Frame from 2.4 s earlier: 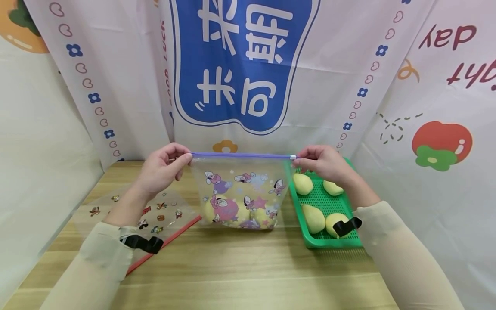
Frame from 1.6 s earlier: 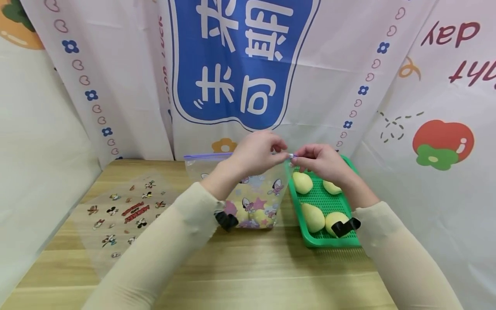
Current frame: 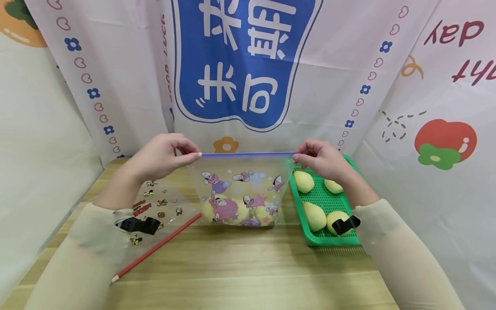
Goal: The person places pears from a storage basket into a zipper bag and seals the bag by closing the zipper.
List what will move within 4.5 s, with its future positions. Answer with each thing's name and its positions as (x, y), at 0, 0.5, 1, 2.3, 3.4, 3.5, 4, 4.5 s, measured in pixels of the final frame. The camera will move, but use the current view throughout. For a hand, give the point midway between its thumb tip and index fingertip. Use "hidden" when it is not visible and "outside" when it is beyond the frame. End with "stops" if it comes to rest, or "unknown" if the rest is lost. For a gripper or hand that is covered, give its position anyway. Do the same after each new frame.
purple-zipper plastic bag of pears: (242, 190) (245, 190) (244, 189) (242, 152) (248, 152) stops
red-zipper plastic bag: (149, 217) (149, 217) (149, 217) (149, 217) (149, 217) (149, 217) (140, 212) (144, 211)
left hand: (194, 158) (187, 165) (192, 178) (198, 135) (192, 156) (191, 168) (161, 235) (160, 235)
right hand: (287, 158) (288, 158) (284, 173) (274, 138) (275, 149) (274, 154) (271, 176) (272, 175)

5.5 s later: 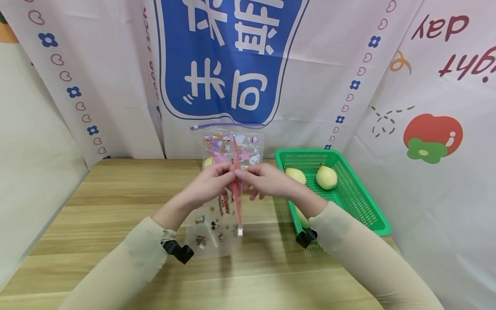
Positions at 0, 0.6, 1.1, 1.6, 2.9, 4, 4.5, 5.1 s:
red-zipper plastic bag: (215, 219) (226, 215) (215, 211) (221, 200) (221, 210) (214, 212) (214, 212) (216, 209)
yellow pear: (326, 177) (326, 177) (326, 177) (326, 177) (326, 177) (323, 181) (320, 186) (307, 154)
left hand: (232, 177) (232, 171) (191, 163) (210, 165) (218, 168) (220, 171) (221, 171) (219, 166)
right hand: (232, 179) (233, 181) (254, 184) (250, 183) (280, 168) (314, 174) (306, 181) (294, 150)

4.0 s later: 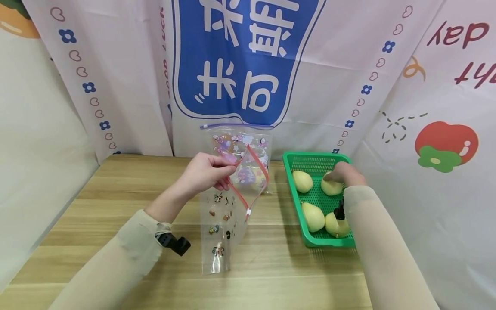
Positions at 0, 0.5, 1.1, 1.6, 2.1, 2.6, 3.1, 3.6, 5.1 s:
red-zipper plastic bag: (225, 211) (225, 210) (227, 208) (229, 208) (227, 208) (224, 202) (225, 199) (228, 198) (229, 195)
yellow pear: (332, 184) (328, 189) (317, 157) (273, 145) (249, 166) (241, 181) (231, 184) (213, 222) (213, 222)
left hand: (230, 171) (231, 170) (228, 166) (232, 164) (229, 160) (233, 156) (233, 154) (227, 150) (227, 153)
right hand: (322, 177) (313, 184) (303, 152) (260, 139) (235, 165) (231, 186) (224, 188) (233, 165) (298, 169)

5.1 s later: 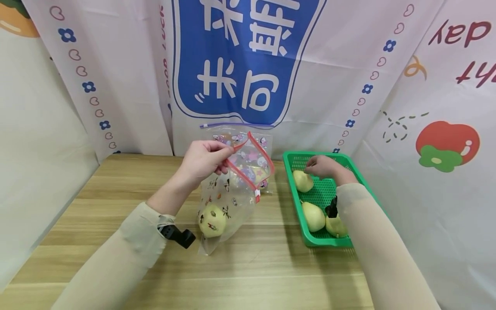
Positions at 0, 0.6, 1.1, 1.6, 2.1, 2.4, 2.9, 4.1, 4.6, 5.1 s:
yellow pear: (303, 181) (303, 182) (306, 184) (307, 186) (311, 166) (301, 151) (268, 152) (215, 196) stops
right hand: (298, 168) (293, 177) (297, 184) (300, 183) (303, 165) (293, 151) (262, 152) (243, 167) (259, 161) (290, 167)

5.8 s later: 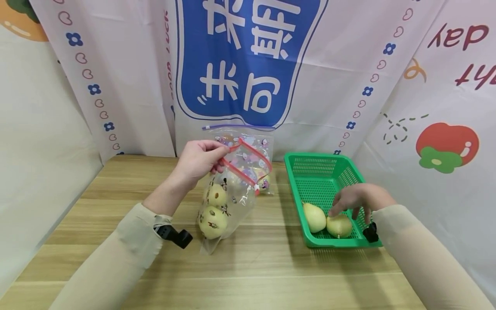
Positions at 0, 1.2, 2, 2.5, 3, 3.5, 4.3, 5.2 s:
yellow pear: (339, 226) (330, 189) (285, 145) (246, 159) (247, 170) (232, 207) stops
right hand: (324, 211) (317, 185) (273, 142) (237, 158) (236, 167) (251, 160) (295, 175) (303, 211)

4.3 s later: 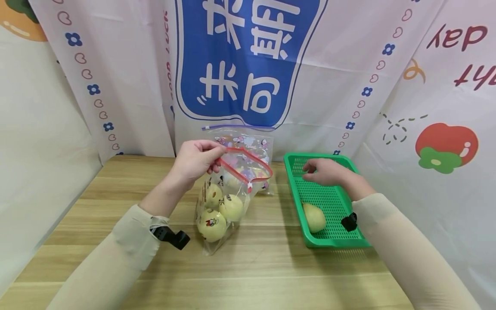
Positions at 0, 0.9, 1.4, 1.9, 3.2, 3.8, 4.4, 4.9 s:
yellow pear: (315, 218) (315, 218) (316, 220) (318, 202) (262, 150) (238, 162) (211, 199) (211, 199)
right hand: (295, 175) (302, 211) (304, 213) (306, 194) (255, 148) (228, 160) (240, 159) (245, 180)

